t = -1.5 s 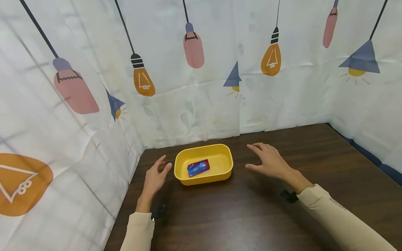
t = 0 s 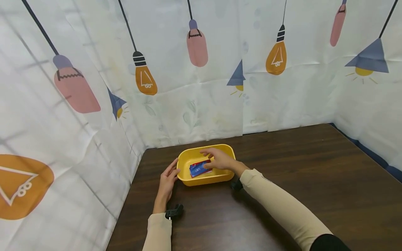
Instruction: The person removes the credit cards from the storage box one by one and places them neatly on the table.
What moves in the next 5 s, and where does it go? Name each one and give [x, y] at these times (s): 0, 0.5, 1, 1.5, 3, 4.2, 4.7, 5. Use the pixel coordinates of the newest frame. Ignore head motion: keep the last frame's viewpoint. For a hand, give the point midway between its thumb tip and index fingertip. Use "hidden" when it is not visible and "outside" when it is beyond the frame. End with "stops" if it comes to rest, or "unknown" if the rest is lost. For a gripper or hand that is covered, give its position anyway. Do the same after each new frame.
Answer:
blue VIP card: [200, 169] [199, 169] [200, 169] [199, 169] [198, 164] [201, 158] [206, 153] [211, 150]
right hand: [196, 161] [194, 163] [196, 167] [196, 168] [195, 164] [198, 157] [205, 151] [210, 147]

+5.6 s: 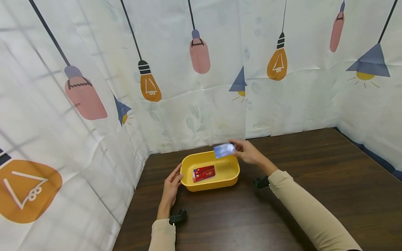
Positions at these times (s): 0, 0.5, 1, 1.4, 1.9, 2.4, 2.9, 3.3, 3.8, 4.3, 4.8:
blue VIP card: [225, 150] [235, 148] [244, 147] [249, 149] stops
right hand: [225, 148] [235, 146] [246, 146] [251, 148] stops

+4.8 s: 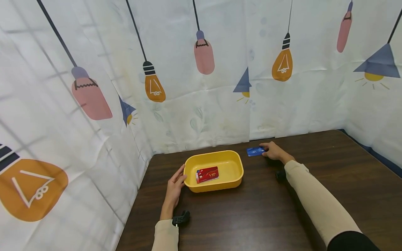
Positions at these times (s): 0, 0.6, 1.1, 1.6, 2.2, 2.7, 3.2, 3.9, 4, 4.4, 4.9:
right hand: [257, 150] [255, 148] [233, 146] [212, 154] [204, 159] [203, 167] [204, 172] [205, 176] [205, 176] [205, 176] [204, 172]

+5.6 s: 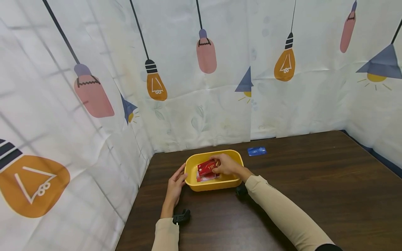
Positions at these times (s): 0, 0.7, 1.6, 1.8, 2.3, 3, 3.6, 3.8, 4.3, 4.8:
red VIP card: [208, 167] [208, 163] [221, 158] [225, 157] [233, 157] [248, 152] [258, 154] [262, 154] [269, 156] [275, 158]
right hand: [204, 167] [204, 163] [219, 156] [223, 155] [232, 155] [248, 151] [258, 152] [262, 153] [269, 154] [275, 155]

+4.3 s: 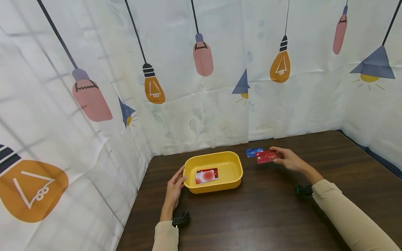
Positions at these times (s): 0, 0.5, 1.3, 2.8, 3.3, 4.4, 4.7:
red VIP card: [267, 157] [273, 158] [277, 158] [274, 151] stops
right hand: [267, 155] [273, 156] [278, 156] [276, 150] stops

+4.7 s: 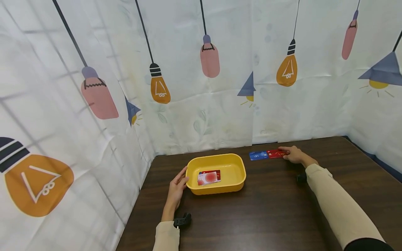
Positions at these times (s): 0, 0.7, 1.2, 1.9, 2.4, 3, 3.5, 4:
right hand: [278, 153] [279, 153] [273, 149] [230, 156] [212, 163] [205, 171] [206, 178] [207, 180]

